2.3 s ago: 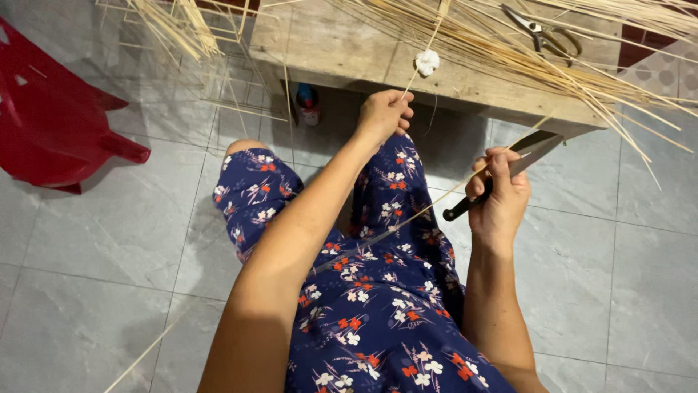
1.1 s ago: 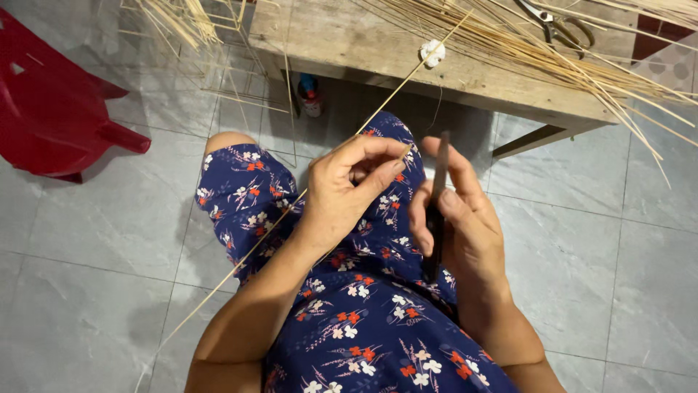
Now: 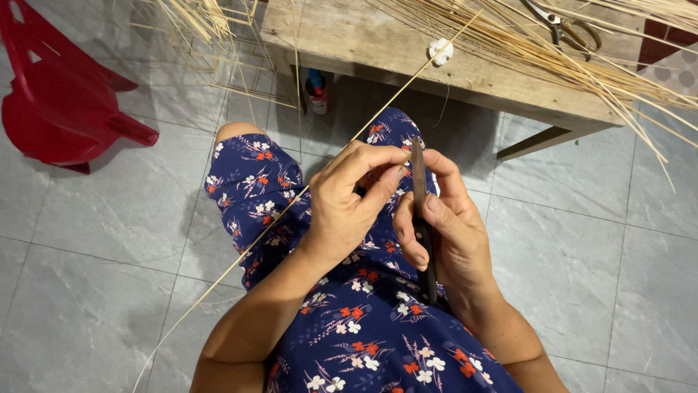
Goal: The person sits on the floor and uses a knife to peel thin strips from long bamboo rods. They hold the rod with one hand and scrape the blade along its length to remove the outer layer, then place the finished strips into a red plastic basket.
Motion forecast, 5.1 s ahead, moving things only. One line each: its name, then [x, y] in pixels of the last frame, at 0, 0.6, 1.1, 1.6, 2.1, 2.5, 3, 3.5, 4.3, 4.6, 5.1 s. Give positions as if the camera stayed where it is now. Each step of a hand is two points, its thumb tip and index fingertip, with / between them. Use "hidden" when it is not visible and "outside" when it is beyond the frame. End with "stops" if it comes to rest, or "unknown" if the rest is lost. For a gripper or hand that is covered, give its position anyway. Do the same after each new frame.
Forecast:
black-handled knife: [422, 218] [422, 215] [421, 215] [417, 213] [416, 212] [414, 210] [420, 208] [416, 211] stops
split bamboo strip: [327, 249] [328, 248] [404, 161] [400, 152] [398, 152] [398, 154] [401, 161] [393, 158] [382, 163] [373, 171] [372, 172]
left hand: [399, 164]/[400, 151] [397, 163]/[402, 149] [396, 163]/[399, 151] [389, 161]/[391, 150] [388, 161]/[390, 150] [390, 165]/[391, 151] [398, 163]/[394, 147] [389, 169]/[393, 156] [373, 174]/[385, 167] [368, 186]/[379, 172] [365, 187]/[374, 177]
right hand: [430, 196]/[417, 154] [429, 190]/[417, 152] [428, 189]/[415, 152] [422, 186]/[410, 149] [419, 183]/[406, 149] [418, 180]/[407, 150] [423, 172]/[412, 146] [417, 175]/[400, 149] [410, 172]/[392, 152] [419, 168]/[403, 145] [413, 174]/[399, 152]

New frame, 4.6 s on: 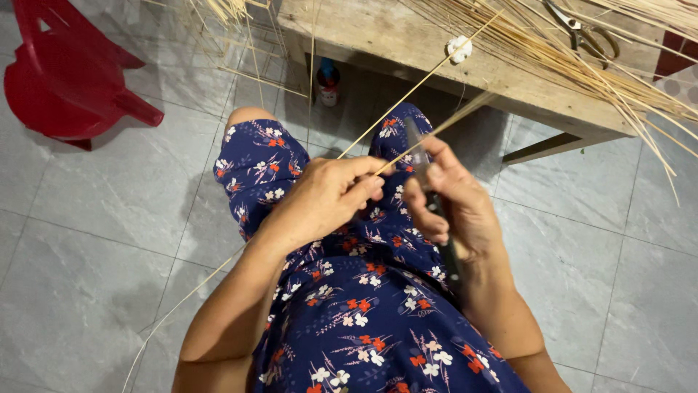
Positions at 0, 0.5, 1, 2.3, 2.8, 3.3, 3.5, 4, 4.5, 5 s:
black-handled knife: [432, 203] [427, 203] [426, 204] [414, 208] [413, 208] [410, 208] [419, 204] stops
left hand: [382, 180]/[392, 167] [378, 181]/[387, 172] [382, 177]/[387, 162] [383, 163]/[382, 156] [380, 161]/[377, 156] [381, 164]/[376, 159] [373, 173]/[369, 167] stops
right hand: [435, 166]/[419, 142] [429, 172]/[415, 148] [429, 172]/[414, 150] [412, 177]/[397, 157] [409, 175]/[393, 156] [408, 177]/[391, 156] [418, 173]/[402, 153] [421, 173]/[404, 152] [414, 173]/[397, 152] [415, 172]/[398, 153]

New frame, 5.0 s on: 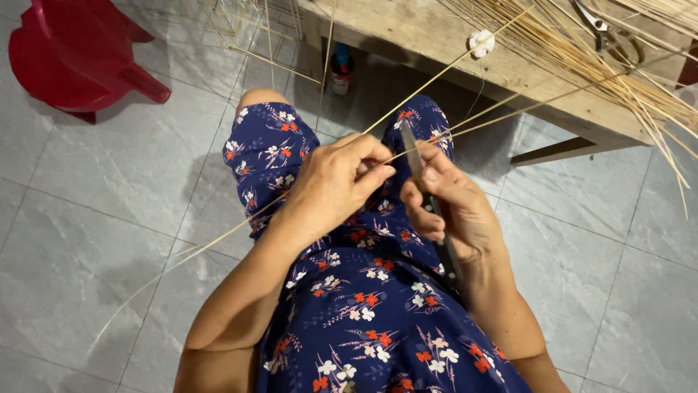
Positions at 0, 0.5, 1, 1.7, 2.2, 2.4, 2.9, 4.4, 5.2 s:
split bamboo strip: [395, 157] [395, 159] [396, 158] [397, 153] [397, 154] [399, 153] [404, 150] [411, 157] [411, 155]

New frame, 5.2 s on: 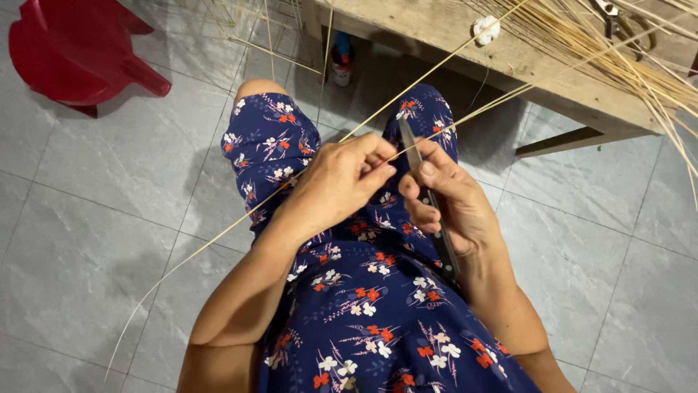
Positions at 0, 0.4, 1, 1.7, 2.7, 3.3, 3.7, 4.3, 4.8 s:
split bamboo strip: [410, 148] [414, 144] [422, 142] [422, 140] [422, 138] [425, 137] [426, 135] [433, 135] [441, 134]
left hand: [394, 165]/[392, 157] [399, 158]/[390, 155] [403, 153]/[399, 150] [396, 160]/[395, 156] [394, 160]/[391, 160] [390, 165]/[393, 160] [394, 160]/[394, 158] [384, 167]/[385, 161] [379, 159]/[382, 154]

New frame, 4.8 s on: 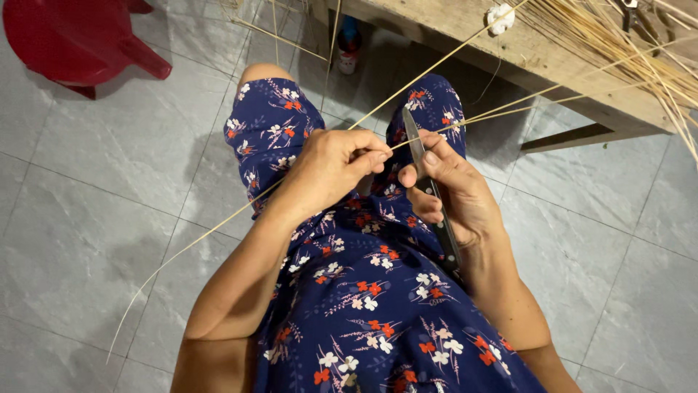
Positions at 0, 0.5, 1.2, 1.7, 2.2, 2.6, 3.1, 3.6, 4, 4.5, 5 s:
black-handled knife: [429, 187] [429, 186] [416, 191] [414, 193] [411, 194] [404, 194] [406, 191] [403, 190] [407, 189] stops
split bamboo strip: [447, 129] [454, 127] [460, 132] [462, 132] [464, 140] [465, 149] [468, 143] [470, 151] stops
left hand: [384, 153]/[387, 149] [381, 152]/[385, 149] [388, 155]/[391, 148] [385, 155]/[389, 150] [378, 154]/[384, 152] [376, 155]/[380, 156] [379, 152]/[383, 154] [374, 153]/[382, 152] [366, 155]/[370, 155] [363, 148]/[367, 147] [375, 148]/[373, 144]
right hand: [432, 156]/[417, 137] [431, 156]/[418, 136] [414, 160]/[400, 146] [412, 161]/[397, 146] [408, 162]/[391, 146] [401, 164]/[382, 149] [402, 160]/[386, 145] [397, 159]/[382, 146] [401, 157]/[386, 144] [407, 154]/[387, 140] [409, 153]/[387, 142]

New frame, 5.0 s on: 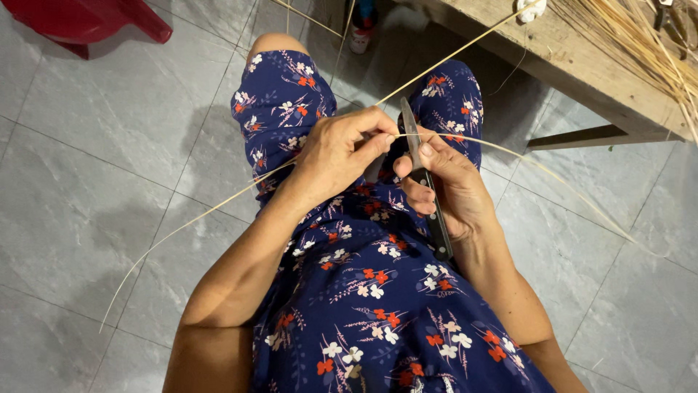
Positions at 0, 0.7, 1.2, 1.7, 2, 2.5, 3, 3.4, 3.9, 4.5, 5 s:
split bamboo strip: [496, 147] [500, 162] [506, 158] [507, 169] [509, 151] [511, 150] [508, 156] [508, 139] [518, 130] [526, 107] [527, 115]
left hand: [392, 137]/[389, 132] [399, 139]/[396, 134] [401, 142]/[403, 139] [402, 142]/[403, 139] [399, 140]/[403, 136] [393, 145]/[396, 141] [386, 141]/[382, 139] [381, 138]/[383, 132] [382, 140]/[379, 136] [383, 141]/[386, 138] [389, 143]/[385, 137]
right hand: [427, 145]/[403, 132] [431, 149]/[409, 143] [430, 149]/[414, 148] [430, 150]/[410, 144] [427, 147]/[407, 143] [419, 146]/[397, 142] [424, 143]/[402, 135] [426, 147]/[405, 140] [417, 145]/[400, 140] [415, 142]/[405, 135] [417, 139]/[404, 142]

